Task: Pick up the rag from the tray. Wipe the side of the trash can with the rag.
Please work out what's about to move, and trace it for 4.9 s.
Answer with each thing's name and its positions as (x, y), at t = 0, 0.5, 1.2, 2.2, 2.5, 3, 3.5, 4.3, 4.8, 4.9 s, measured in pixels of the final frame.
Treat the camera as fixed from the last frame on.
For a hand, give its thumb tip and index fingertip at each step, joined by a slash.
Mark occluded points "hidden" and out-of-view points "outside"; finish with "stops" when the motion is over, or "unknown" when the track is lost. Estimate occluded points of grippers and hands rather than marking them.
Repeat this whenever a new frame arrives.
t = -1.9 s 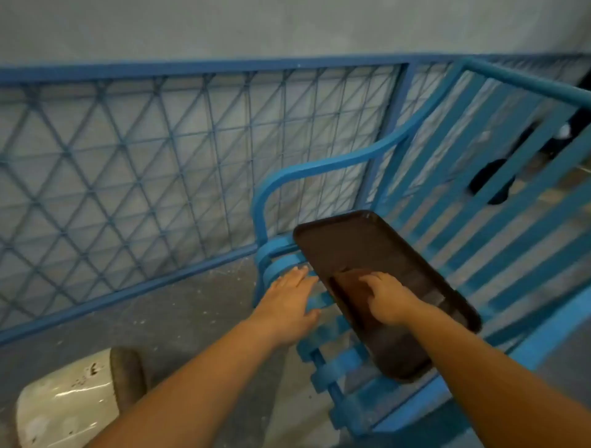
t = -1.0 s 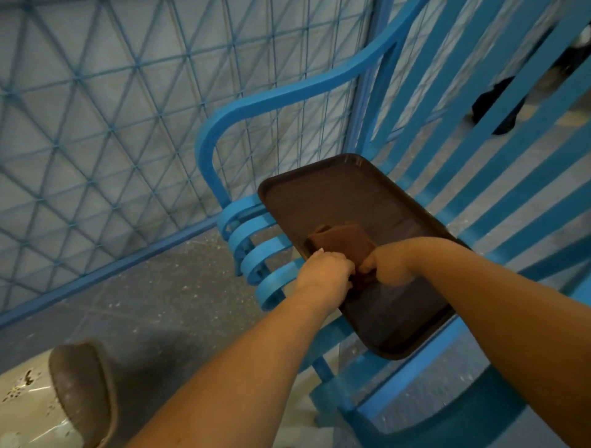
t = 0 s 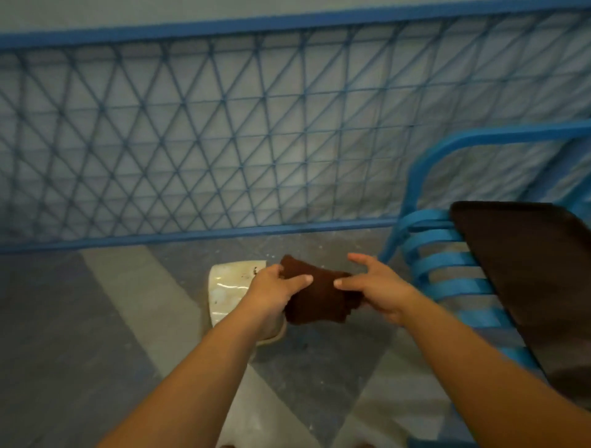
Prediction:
brown rag: (318, 293) (260, 333) (312, 336) (290, 350) (286, 326) (248, 332) (240, 337) (281, 344) (245, 374) (244, 378)
small beige swing-lid trash can: (243, 297) (243, 297) (243, 297) (228, 318) (227, 318) (232, 314) stops
left hand: (315, 275)/(302, 270) (243, 327)/(245, 318) (263, 350)/(269, 352) (213, 364)/(208, 359) (213, 364)/(206, 356) (211, 359)/(208, 350) (212, 356)/(209, 347) (206, 354)/(202, 350) (219, 368)/(211, 359) (218, 367)/(212, 358)
right hand: (332, 284)/(342, 257) (266, 331)/(269, 323) (304, 332)/(316, 327) (290, 340)/(299, 336) (286, 316)/(291, 310) (242, 339)/(241, 320) (241, 345)/(238, 330) (287, 334)/(291, 324) (245, 355)/(246, 350) (242, 357)/(244, 354)

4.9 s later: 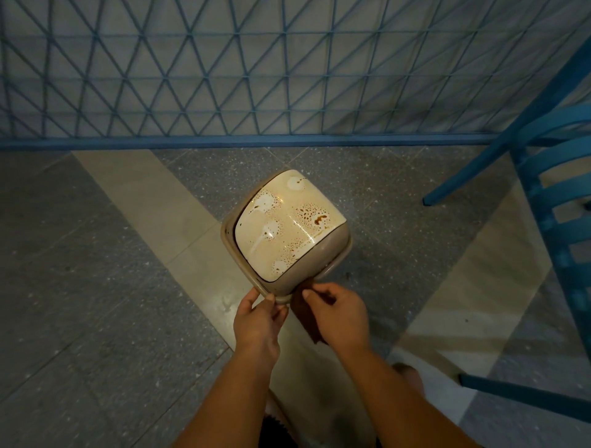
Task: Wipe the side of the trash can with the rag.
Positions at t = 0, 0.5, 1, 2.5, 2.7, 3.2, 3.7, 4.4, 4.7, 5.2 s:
brown rag: (307, 312) (294, 321) (308, 315) (319, 303) (333, 292) (350, 282) (340, 283) (291, 307) (345, 282) (308, 302)
left hand: (274, 298)/(262, 286) (273, 298)/(265, 283) (269, 298)/(261, 283) (269, 296)/(260, 283) (269, 296)/(260, 283) (262, 288)/(254, 276) (273, 292)/(256, 285) (282, 291)/(265, 288) (277, 289)/(264, 285) (286, 285)/(280, 279)
right hand: (307, 289)/(307, 286) (295, 295)/(296, 297) (307, 286)/(311, 292) (321, 275)/(326, 280) (336, 265)/(340, 270) (358, 257)/(359, 261) (353, 263)/(355, 255) (296, 296)/(292, 283) (358, 263)/(359, 259) (319, 282)/(321, 275)

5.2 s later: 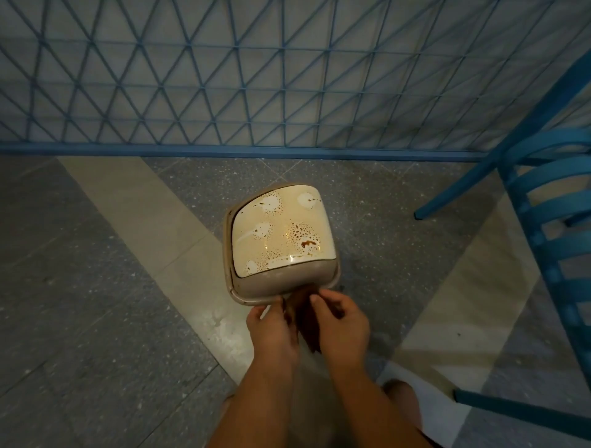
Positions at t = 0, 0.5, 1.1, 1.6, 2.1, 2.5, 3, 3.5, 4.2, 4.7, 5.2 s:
brown rag: (306, 317) (295, 319) (313, 324) (322, 306) (326, 325) (301, 326) (310, 324) (313, 320) (332, 292) (327, 284) (315, 297)
left hand: (283, 299)/(276, 293) (282, 303)/(267, 295) (286, 295)/(273, 290) (284, 295)/(274, 291) (280, 298)/(270, 294) (282, 300)/(273, 293) (282, 301)/(272, 292) (279, 303)/(268, 291) (272, 296)/(264, 291) (281, 304)/(270, 298) (278, 304)/(269, 298)
right hand: (317, 296)/(319, 289) (309, 302)/(309, 298) (322, 298)/(323, 286) (333, 280)/(329, 271) (335, 302)/(334, 297) (303, 298)/(307, 300) (317, 296)/(320, 298) (317, 292)/(321, 292) (339, 266)/(343, 267) (334, 262)/(336, 255) (319, 276)/(316, 271)

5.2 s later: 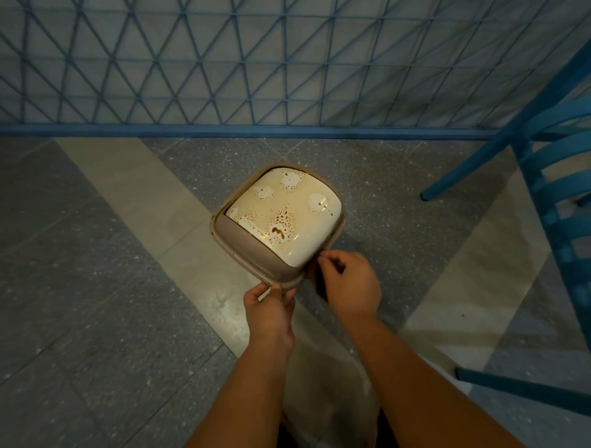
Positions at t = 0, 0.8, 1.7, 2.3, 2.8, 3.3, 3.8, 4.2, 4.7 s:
brown rag: (319, 277) (331, 271) (303, 286) (290, 291) (291, 297) (295, 296) (336, 273) (333, 284) (323, 286)
left hand: (281, 285)/(272, 279) (263, 281)/(256, 276) (264, 279)/(257, 272) (279, 280)/(259, 268) (281, 284)/(261, 272) (279, 284)/(261, 275) (260, 275)/(242, 267) (280, 273)/(276, 266) (274, 278)/(265, 273)
right hand: (323, 256)/(320, 252) (339, 249)/(337, 246) (310, 266)/(306, 262) (297, 264)/(303, 258) (300, 271)/(300, 264) (302, 270)/(301, 263) (344, 249)/(342, 244) (343, 260)/(341, 254) (334, 260)/(333, 257)

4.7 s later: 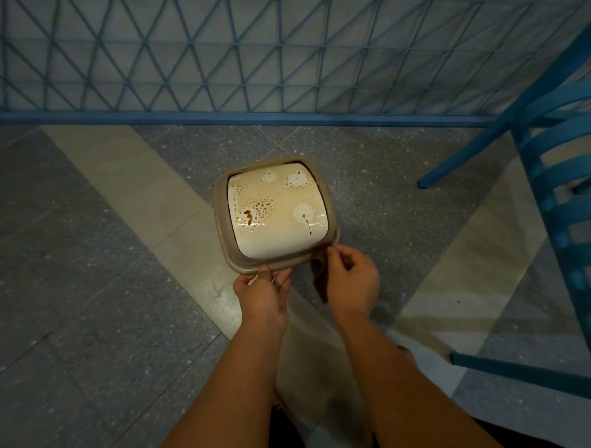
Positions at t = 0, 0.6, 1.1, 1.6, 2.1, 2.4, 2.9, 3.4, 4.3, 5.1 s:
brown rag: (320, 274) (355, 282) (330, 283) (325, 292) (307, 314) (324, 274) (296, 294) (296, 293) (336, 293) (306, 293)
left hand: (271, 267)/(261, 262) (252, 259)/(247, 258) (298, 269)/(286, 261) (294, 270)/(285, 262) (267, 265)/(255, 262) (271, 268)/(264, 265) (269, 271)/(263, 266) (272, 272)/(267, 266) (272, 282)/(273, 268) (282, 275)/(274, 270)
right hand: (331, 248)/(330, 245) (368, 256)/(365, 254) (340, 255)/(342, 254) (333, 265)/(335, 263) (314, 285)/(315, 284) (336, 250)/(337, 245) (302, 272)/(298, 267) (303, 272)/(299, 268) (345, 263)/(342, 263) (314, 263)/(320, 263)

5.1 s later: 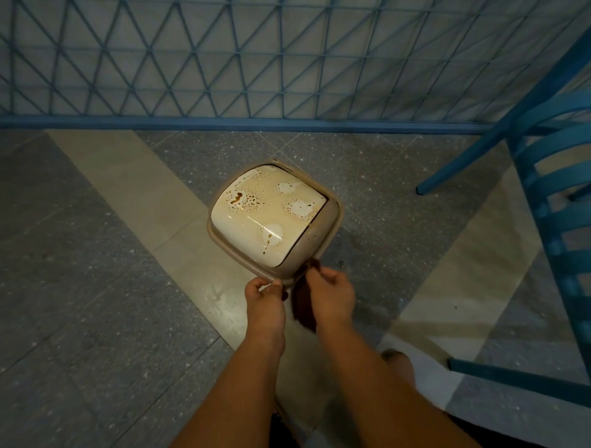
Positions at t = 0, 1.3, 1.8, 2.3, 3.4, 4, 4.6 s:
brown rag: (304, 297) (328, 275) (304, 298) (305, 296) (317, 289) (319, 283) (316, 293)
left hand: (280, 279)/(273, 274) (265, 274)/(261, 271) (280, 278)/(278, 270) (284, 277)/(277, 272) (276, 275)/(268, 270) (278, 273)/(273, 269) (288, 277)/(287, 274)
right hand: (311, 268)/(317, 268) (337, 244)/(330, 256) (311, 268)/(317, 271) (315, 269)/(322, 268) (321, 260)/(327, 262) (325, 255)/(332, 255) (324, 266)/(329, 267)

